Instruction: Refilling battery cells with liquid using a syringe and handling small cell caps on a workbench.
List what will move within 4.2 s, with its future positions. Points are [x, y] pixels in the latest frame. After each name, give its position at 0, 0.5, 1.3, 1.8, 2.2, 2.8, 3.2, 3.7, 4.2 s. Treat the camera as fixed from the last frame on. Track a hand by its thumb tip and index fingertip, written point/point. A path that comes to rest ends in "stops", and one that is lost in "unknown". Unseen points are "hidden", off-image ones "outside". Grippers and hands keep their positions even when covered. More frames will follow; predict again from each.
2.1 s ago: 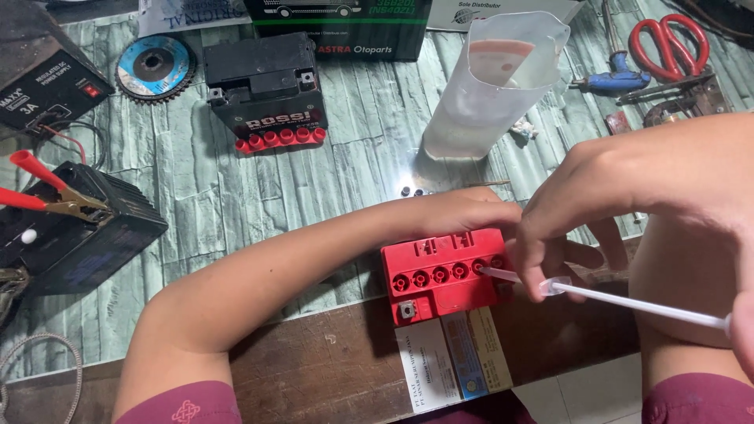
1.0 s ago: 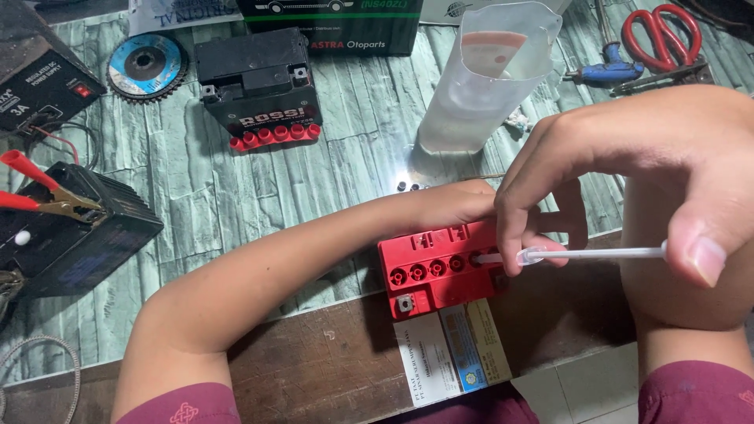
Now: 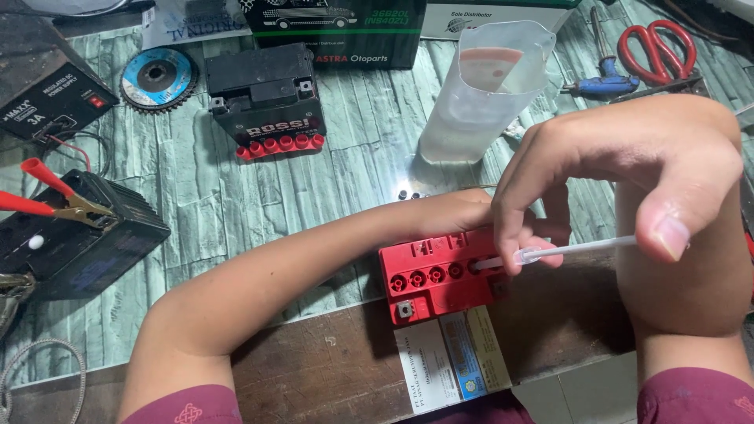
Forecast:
left hand: [519, 214]/[540, 240] [512, 231]/[540, 234] [520, 216]/[510, 238] [520, 205]/[482, 235] [519, 205]/[501, 238] [521, 234]/[545, 251] [518, 216]/[503, 241] [517, 210]/[483, 237] [516, 212]/[503, 243]
right hand: [660, 249]/[512, 258] [659, 263]/[520, 270] [651, 271]/[518, 274] [637, 273]/[517, 274] [622, 273]/[521, 279] [603, 273]/[520, 280] [605, 280]/[524, 284] [597, 287]/[525, 286] [582, 288]/[527, 285]

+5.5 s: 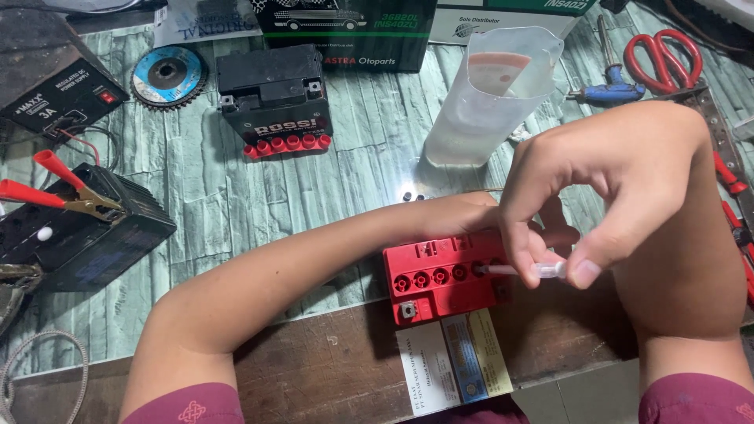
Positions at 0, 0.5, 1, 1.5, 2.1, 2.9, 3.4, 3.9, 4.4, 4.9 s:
thin clear plastic syringe: [527, 270] [519, 268] [507, 254] [566, 246] [671, 151] [591, 242] [587, 248] stops
left hand: [520, 212]/[483, 234] [516, 218]/[492, 241] [523, 226]/[520, 244] [533, 226]/[514, 269] [531, 223]/[514, 278] [537, 202]/[508, 233] [439, 202]/[432, 190] [418, 179]/[416, 184] [401, 207]/[397, 202] [399, 203]/[400, 206]
right hand: [569, 282]/[534, 284] [558, 280]/[529, 282] [529, 260]/[499, 264] [597, 254]/[559, 247] [735, 173]/[727, 149] [597, 276]/[594, 265] [587, 268]/[592, 255] [600, 266]/[606, 249] [601, 267]/[604, 254] [601, 267]/[602, 256]

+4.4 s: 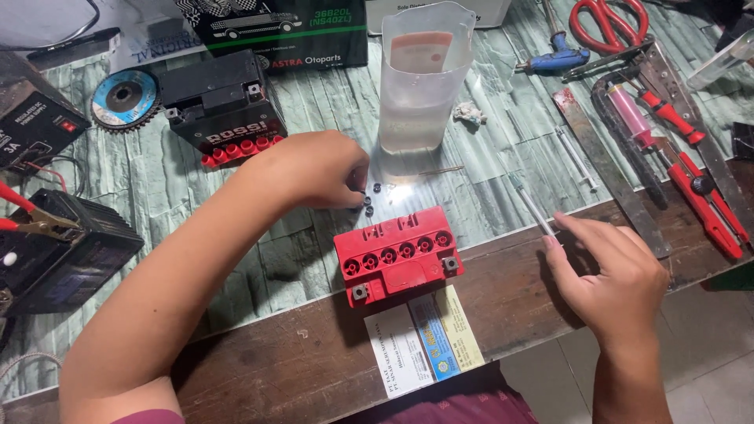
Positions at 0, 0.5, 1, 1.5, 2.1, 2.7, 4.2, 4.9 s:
small black cell cap: [364, 196] [363, 195] [363, 194] [363, 189] [331, 168] [297, 146] hidden [280, 155]
small black cell cap: [377, 187] [377, 187] [377, 187] [377, 187] [377, 187] [377, 187] [299, 148] [297, 142]
small black cell cap: hidden hidden hidden hidden [343, 197] [343, 197] [297, 152] [296, 147]
left hand: [354, 196]/[352, 191] [352, 192]/[355, 195] [353, 191]/[357, 195] [354, 187]/[358, 192] [286, 153]/[299, 158] [327, 207]/[335, 188] [291, 164]/[292, 158] [291, 161]/[287, 154]
right hand: [554, 231]/[555, 218] [554, 231]/[554, 220] [556, 230]/[556, 220] [469, 269]/[479, 227] [445, 272]/[438, 202] [418, 189]/[398, 169] [330, 147]/[326, 146] [329, 150]/[329, 148]

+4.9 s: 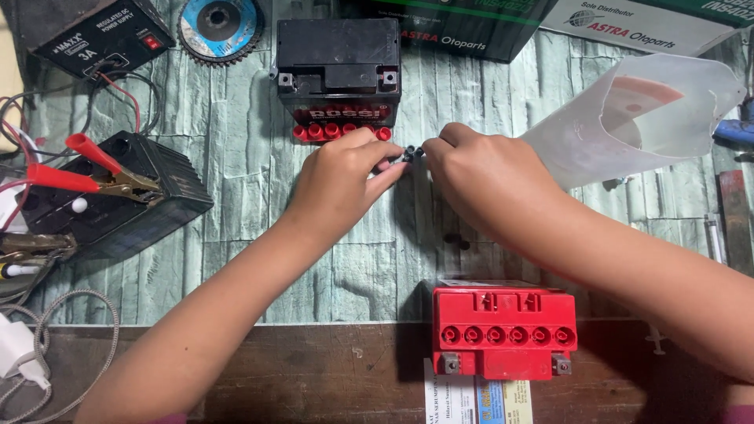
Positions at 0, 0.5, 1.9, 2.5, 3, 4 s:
small black cell cap: [392, 159] [410, 160] hidden hidden hidden hidden
small black cell cap: [449, 238] hidden [419, 237] stops
small black cell cap: [456, 238] hidden [421, 153] [415, 156] [412, 156] [419, 154]
left hand: [401, 168]/[399, 158] [424, 206]/[424, 195] [422, 241]/[411, 233] [423, 242]/[410, 234] [424, 245]/[410, 237] [414, 250]/[409, 237]
right hand: [450, 170]/[448, 165] [459, 254]/[458, 239] [432, 178]/[433, 176] [429, 170]/[427, 165] [426, 171]/[423, 160] [445, 169]/[448, 160]

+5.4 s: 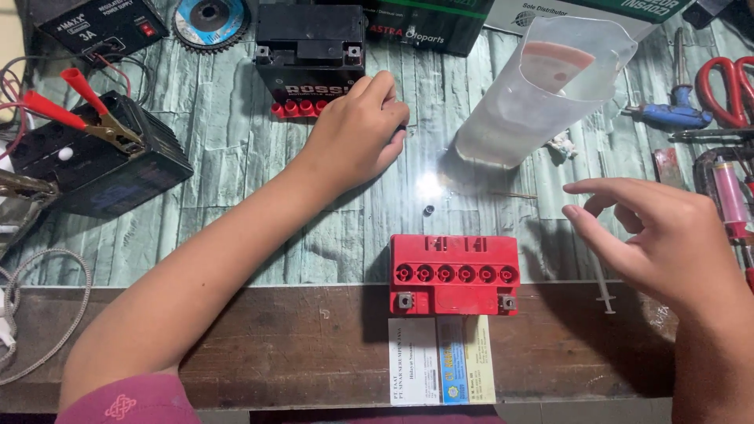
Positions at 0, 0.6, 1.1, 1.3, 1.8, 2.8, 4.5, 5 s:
small black cell cap: [429, 211] [429, 211] [429, 211] [429, 211] [413, 167] [397, 136] hidden hidden
left hand: [401, 133]/[389, 130] [393, 135]/[382, 127] [417, 182]/[424, 173] [414, 206]/[428, 201] [415, 169]/[413, 162] [402, 137]/[401, 123] unknown
right hand: [574, 215]/[573, 193] [555, 225]/[553, 200] [550, 226]/[549, 203] [551, 226]/[549, 204] [549, 231]/[548, 208] [549, 235]/[547, 214] [603, 214]/[614, 213] [620, 199]/[629, 200]

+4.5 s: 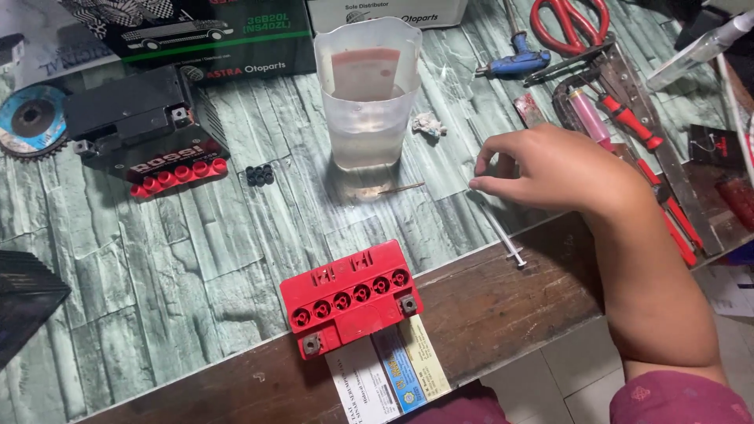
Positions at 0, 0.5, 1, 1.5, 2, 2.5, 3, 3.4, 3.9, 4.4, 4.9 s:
crumpled white tissue: [429, 125] [429, 125] [429, 125] [429, 125] [429, 131] [431, 143] [445, 139] [427, 204] [391, 286] hidden hidden
right hand: [477, 185]/[489, 178] [485, 168]/[496, 164] [489, 166]/[499, 166] [540, 139]/[546, 144] [443, 140]/[437, 126] [431, 154]/[434, 135] [445, 146]/[452, 138] [441, 211]/[428, 198] [418, 295]/[401, 281] [444, 280]/[425, 288] [432, 279]/[437, 280]

